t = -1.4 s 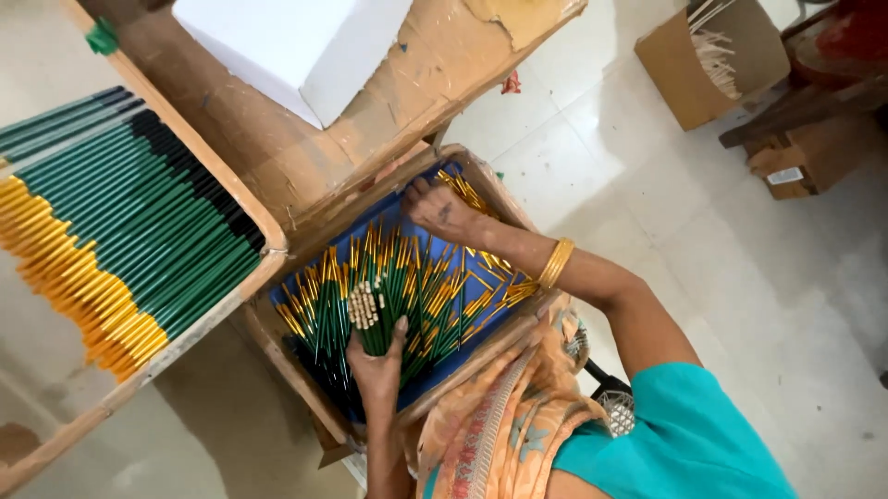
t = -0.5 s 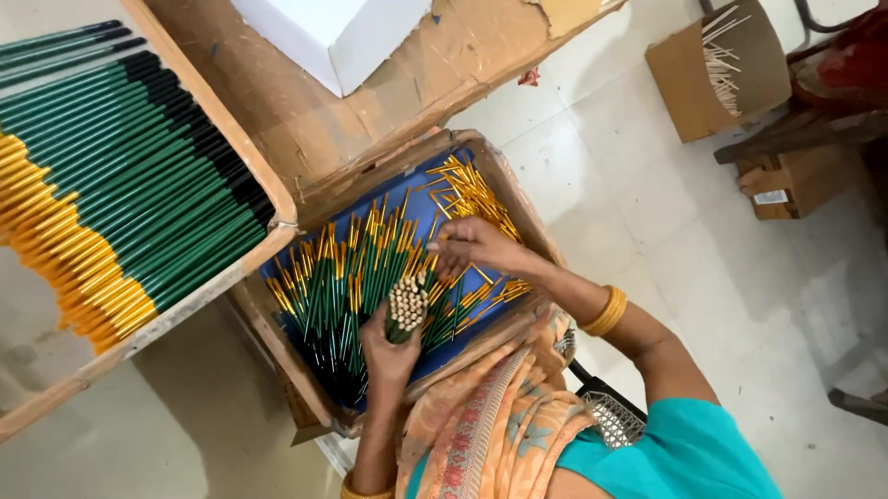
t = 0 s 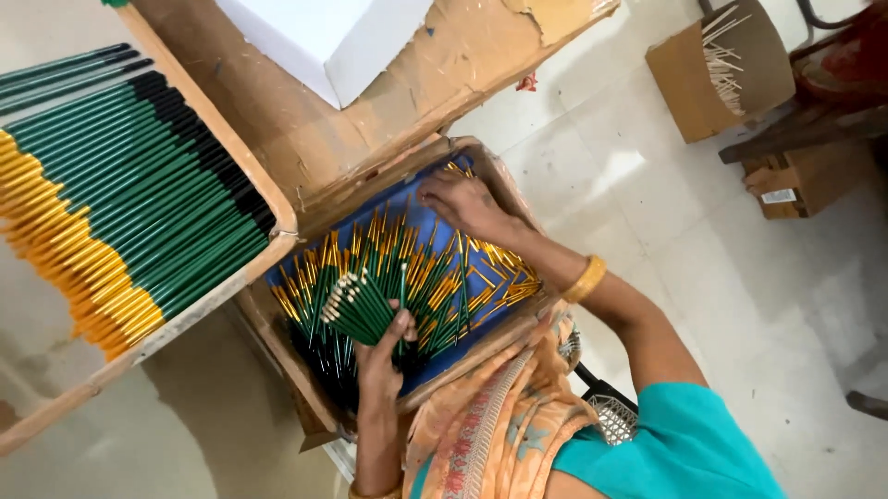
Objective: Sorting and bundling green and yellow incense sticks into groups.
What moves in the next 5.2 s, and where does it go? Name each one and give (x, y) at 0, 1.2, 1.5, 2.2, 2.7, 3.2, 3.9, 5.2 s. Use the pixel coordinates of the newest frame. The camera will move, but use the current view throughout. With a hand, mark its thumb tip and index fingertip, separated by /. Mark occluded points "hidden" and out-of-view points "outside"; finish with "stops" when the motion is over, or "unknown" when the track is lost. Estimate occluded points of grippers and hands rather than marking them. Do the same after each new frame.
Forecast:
bundle of green sticks with pale tips: (362, 309) (380, 323) (378, 300) (386, 301) (380, 308) (369, 299) (388, 323) (405, 309)
left hand: (404, 315)/(392, 304) (411, 334)/(406, 335) (416, 314)/(406, 301) (426, 307)/(416, 301) (414, 316)/(403, 305) (414, 308)/(408, 297) (420, 334)/(414, 333) (427, 309)/(412, 306)
right hand: (425, 202)/(423, 195) (440, 219)/(445, 216) (451, 203)/(441, 188) (445, 243)/(445, 248) (448, 214)/(436, 200) (435, 223)/(432, 231) (456, 188)/(445, 171) (444, 234)/(444, 240)

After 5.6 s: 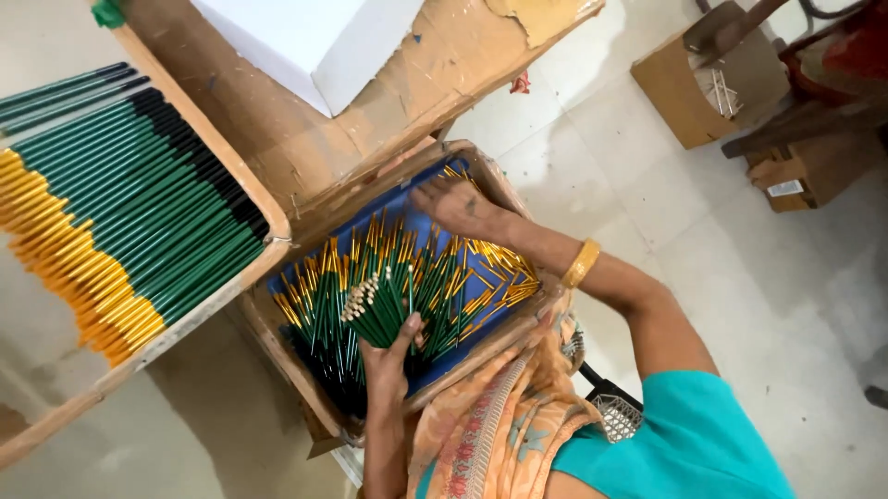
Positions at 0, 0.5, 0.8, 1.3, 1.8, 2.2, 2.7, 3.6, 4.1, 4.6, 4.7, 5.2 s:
bundle of green sticks with pale tips: (376, 309) (366, 304) (367, 305) (372, 307) (400, 300) (385, 292) (371, 302) (369, 299) (405, 325) (367, 313) (370, 304) (380, 303)
gold metal tip: hidden hidden hidden hidden hidden hidden hidden hidden hidden hidden (435, 208) (441, 244)
left hand: (412, 316)/(398, 302) (409, 308)/(403, 301) (412, 310)/(405, 301) (415, 312)/(410, 304) (414, 295)/(401, 289) (413, 300)/(397, 298) (404, 308)/(400, 299) (410, 308)/(409, 298) (419, 323)/(405, 318) (408, 319)/(397, 308) (414, 311)/(408, 300) (423, 312)/(420, 301)
right hand: (432, 213)/(419, 202) (427, 240)/(423, 235) (434, 230)/(429, 233) (432, 245)/(431, 248) (420, 262)/(423, 274) (445, 164)/(453, 137) (457, 174)/(458, 160) (440, 226)/(433, 234) (432, 245)/(433, 248) (435, 184)/(436, 174) (433, 212)/(433, 214) (439, 247)/(439, 251)

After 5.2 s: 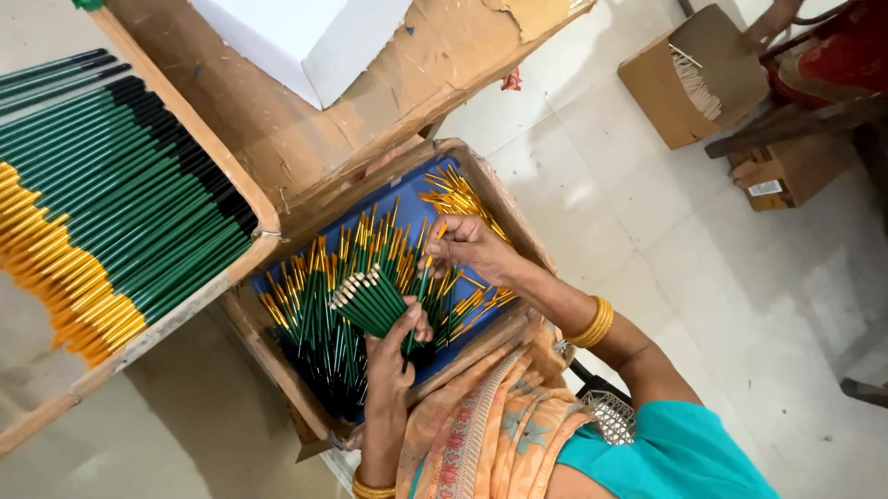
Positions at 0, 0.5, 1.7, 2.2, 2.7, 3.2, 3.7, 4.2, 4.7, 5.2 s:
bundle of green sticks with pale tips: (372, 302) (403, 294) (348, 271) (356, 283) (378, 288) (404, 305) (405, 307) (420, 304) (401, 301) (389, 281)
gold metal tip: hidden hidden hidden hidden (449, 226) (446, 253) hidden hidden hidden hidden
left hand: (416, 312)/(413, 302) (418, 295)/(406, 284) (386, 280)/(380, 263) (378, 314)/(371, 301) (418, 299)/(417, 290) (430, 304)/(421, 299) (436, 315)/(433, 310) (447, 316)/(443, 306) (433, 309)/(428, 298) (427, 294)/(427, 282)
right hand: (433, 247)/(434, 251) (422, 261)/(419, 270) (459, 163)/(459, 151) (451, 177)/(461, 171) (452, 221)/(450, 228) (447, 249)/(446, 252) (448, 313)/(440, 294) (474, 229)/(463, 208) (455, 212)/(446, 197) (455, 227)/(450, 232)

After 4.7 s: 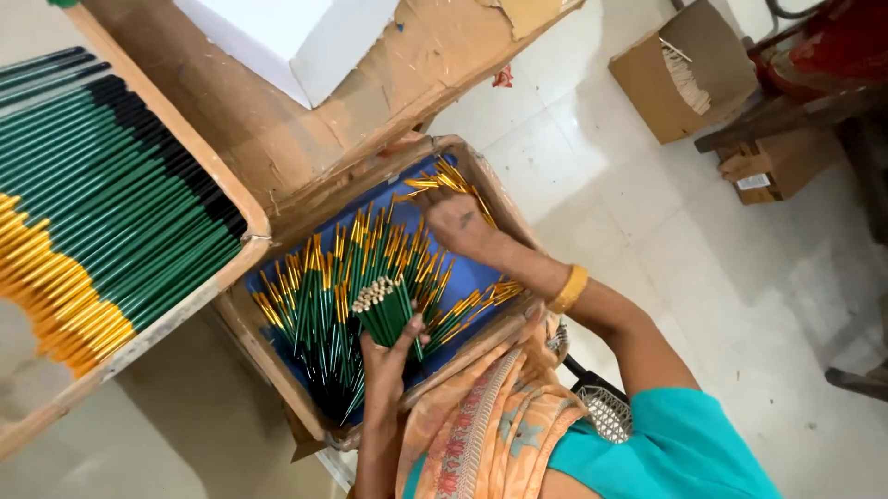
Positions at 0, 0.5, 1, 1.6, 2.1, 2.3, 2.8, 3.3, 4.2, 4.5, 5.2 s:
bundle of green sticks with pale tips: (383, 310) (370, 290) (390, 307) (357, 295) (358, 292) (375, 302) (368, 313) (357, 283) (362, 320) (353, 302) (394, 308)
gold metal tip: hidden hidden hidden (416, 182) (420, 242) (424, 251) hidden hidden hidden hidden hidden
left hand: (416, 318)/(411, 306) (409, 302)/(409, 290) (402, 310)/(385, 299) (400, 308)/(387, 295) (401, 303)/(399, 293) (411, 303)/(408, 297) (400, 321)/(395, 310) (398, 295)/(397, 284) (394, 327)/(392, 320) (396, 306)/(387, 291) (410, 311)/(407, 308)
right hand: (437, 217)/(427, 203) (435, 234)/(430, 239) (416, 234)/(418, 235) (419, 207)/(417, 194) (420, 240)/(421, 246) (419, 258)/(422, 263) (412, 201)/(400, 181) (427, 220)/(425, 222) (414, 197)/(405, 181) (419, 193)/(412, 178) (419, 252)/(423, 257)

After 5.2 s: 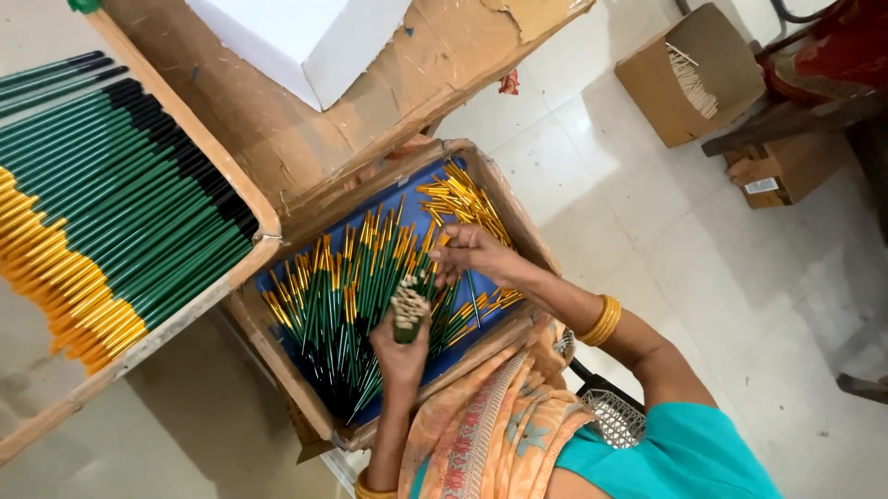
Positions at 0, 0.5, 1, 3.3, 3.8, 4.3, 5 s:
bundle of green sticks with pale tips: (408, 308) (381, 323) (378, 299) hidden hidden hidden (366, 293)
left hand: (424, 311)/(420, 308) (409, 327)/(407, 317) (415, 307)/(414, 298) unknown
right hand: (434, 253)/(437, 258) (437, 207)/(435, 196) (439, 235)/(436, 242) (437, 254)/(432, 257) (420, 255)/(427, 255) (449, 216)/(452, 203) (435, 221)/(432, 216)

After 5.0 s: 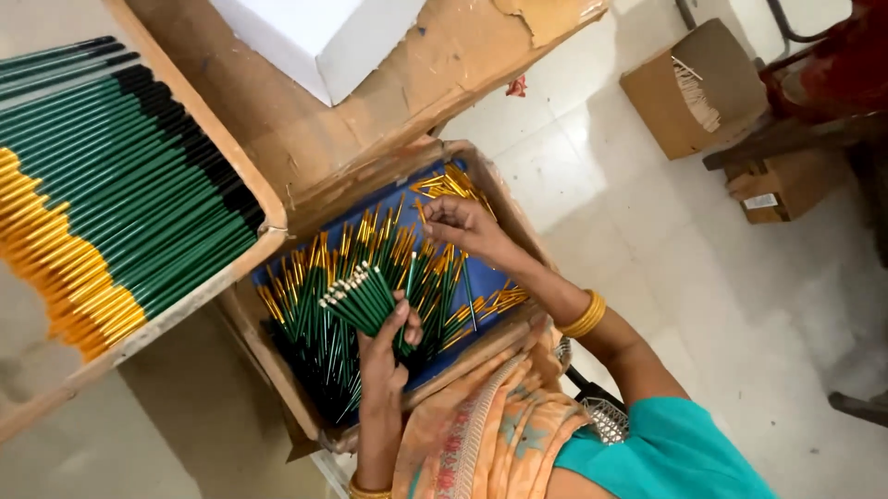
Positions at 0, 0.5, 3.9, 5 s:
bundle of green sticks with pale tips: (361, 299) (370, 303) (377, 297) (376, 337)
gold metal tip: (422, 215) (433, 242) hidden hidden
left hand: (404, 307)/(400, 295) (410, 313)/(411, 301) (400, 312)/(413, 306) (405, 338)/(402, 334)
right hand: (427, 227)/(424, 223) (432, 239)/(431, 241) (449, 247)/(441, 248) (428, 214)/(429, 199)

